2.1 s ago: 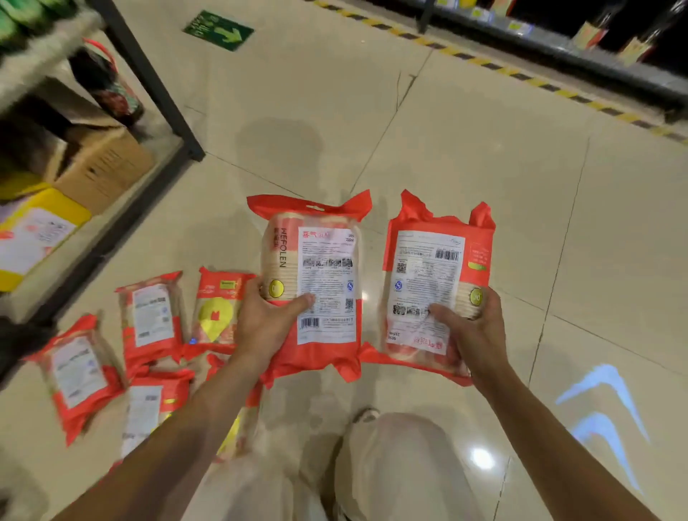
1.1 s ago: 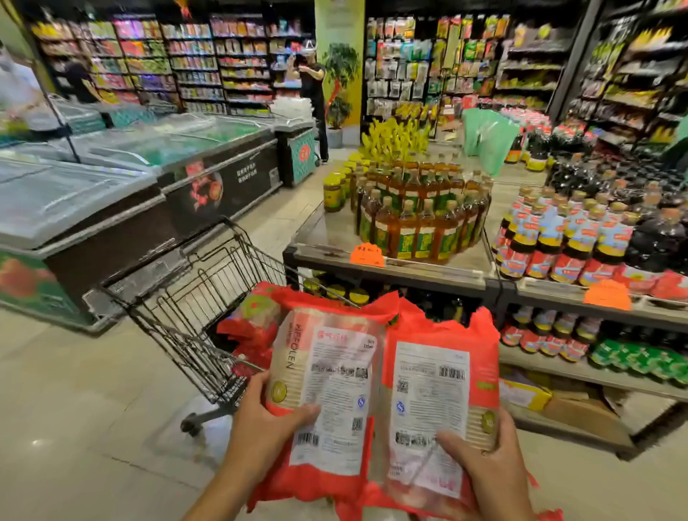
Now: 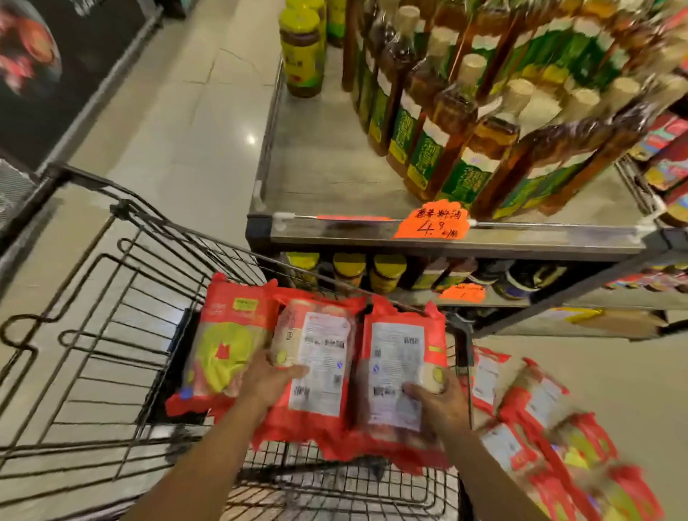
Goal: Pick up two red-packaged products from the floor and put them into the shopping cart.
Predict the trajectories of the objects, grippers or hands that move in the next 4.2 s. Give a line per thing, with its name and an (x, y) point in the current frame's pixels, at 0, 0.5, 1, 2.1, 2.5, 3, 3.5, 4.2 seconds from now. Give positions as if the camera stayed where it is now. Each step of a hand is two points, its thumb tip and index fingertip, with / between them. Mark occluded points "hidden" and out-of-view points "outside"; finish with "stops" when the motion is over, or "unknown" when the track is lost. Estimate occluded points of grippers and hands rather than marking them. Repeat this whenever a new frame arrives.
red noodle packet, white label up: (312, 365) (311, 367) (310, 347) stops
red noodle packet, white label up: (505, 446) (505, 446) (505, 446) (505, 446) (505, 446) (498, 458) (543, 475) outside
red noodle packet with gold emblem: (550, 497) (550, 497) (550, 497) (550, 497) (550, 497) (534, 510) outside outside
left hand: (309, 371)/(286, 359) (320, 352)/(301, 312) outside outside outside (508, 465)/(495, 444) (550, 483)/(534, 461) outside
right hand: (401, 391)/(425, 371) (393, 373)/(440, 343) unknown

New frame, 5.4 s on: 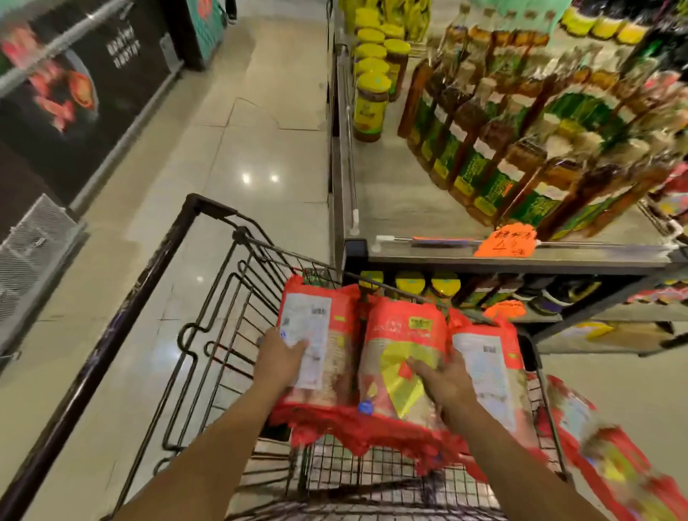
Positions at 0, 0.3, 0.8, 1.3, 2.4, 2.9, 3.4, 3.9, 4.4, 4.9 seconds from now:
red noodle packet with gold emblem: (401, 363) (404, 365) (420, 367) stops
red noodle packet with gold emblem: (615, 462) (615, 462) (615, 462) (615, 462) (615, 462) (616, 466) (687, 462) outside outside outside
red noodle packet with gold emblem: (661, 503) (661, 503) (661, 503) (661, 503) (661, 503) (672, 519) outside outside outside outside
left hand: (307, 341)/(284, 335) (315, 350)/(296, 325) outside unknown
right hand: (404, 359)/(432, 352) (419, 366)/(445, 347) outside unknown

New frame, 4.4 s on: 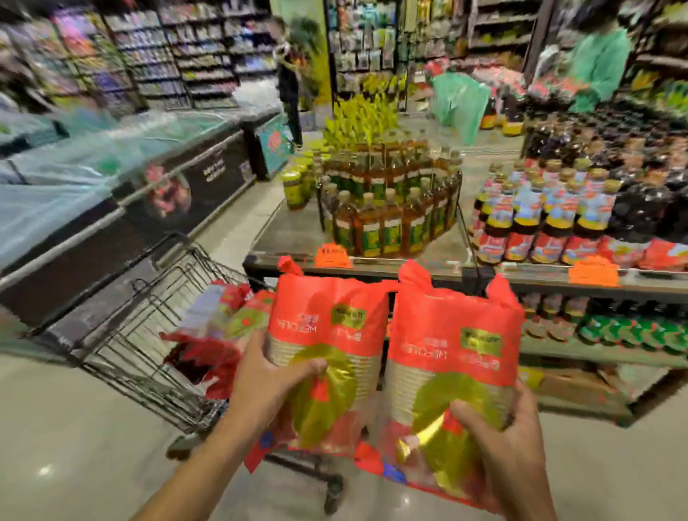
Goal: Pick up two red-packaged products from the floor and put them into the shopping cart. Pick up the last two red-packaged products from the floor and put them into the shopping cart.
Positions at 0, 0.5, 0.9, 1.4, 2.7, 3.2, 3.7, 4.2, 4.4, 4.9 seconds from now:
red noodle packet with gold emblem: (323, 363) (146, 340) (187, 296) (211, 297) hidden hidden hidden hidden hidden hidden
red noodle packet with gold emblem: (449, 387) (272, 350) (299, 334) (304, 332) (304, 326) stops
red noodle packet, white label up: (445, 434) (445, 434) (445, 434) (445, 434) (445, 434) (445, 434) (445, 434) (443, 438) (447, 438) (453, 377)
red noodle packet, white label up: (498, 466) (498, 466) (498, 466) (498, 466) (498, 466) (498, 466) (498, 466) (495, 466) (496, 462) (533, 404)
left hand: (324, 368)/(296, 329) (134, 333)/(127, 324) (184, 289)/(177, 285) (208, 281)/(198, 284) outside/(374, 515) (428, 460)/(443, 415) (458, 432)/(456, 404) (444, 439)/(429, 436) (448, 441)/(438, 441) (451, 388)/(433, 375)
right hand: (441, 405)/(489, 371) (243, 357)/(286, 338) (285, 321)/(308, 324) (292, 318)/(315, 320) outside (472, 508)/(515, 497) (502, 446)/(519, 440) (488, 467)/(502, 475) (490, 468)/(495, 465) (528, 415)/(552, 401)

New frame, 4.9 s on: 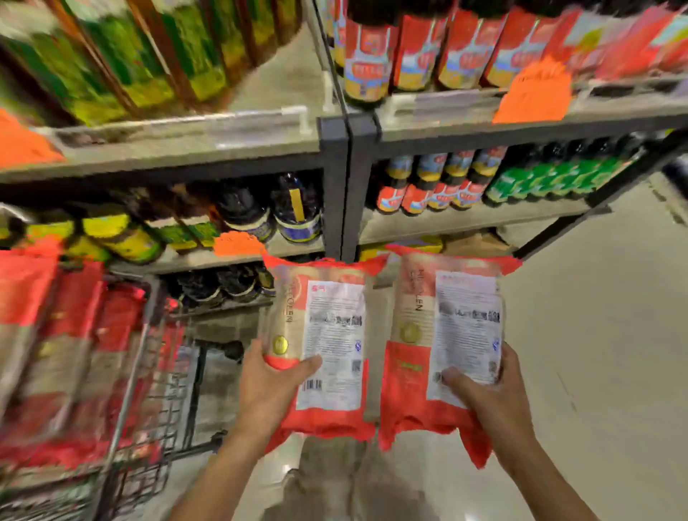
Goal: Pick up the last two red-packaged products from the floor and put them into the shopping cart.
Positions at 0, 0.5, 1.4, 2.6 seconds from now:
red noodle packet, white label up: (320, 346) hidden hidden outside
red noodle packet, white label up: (446, 349) outside outside outside

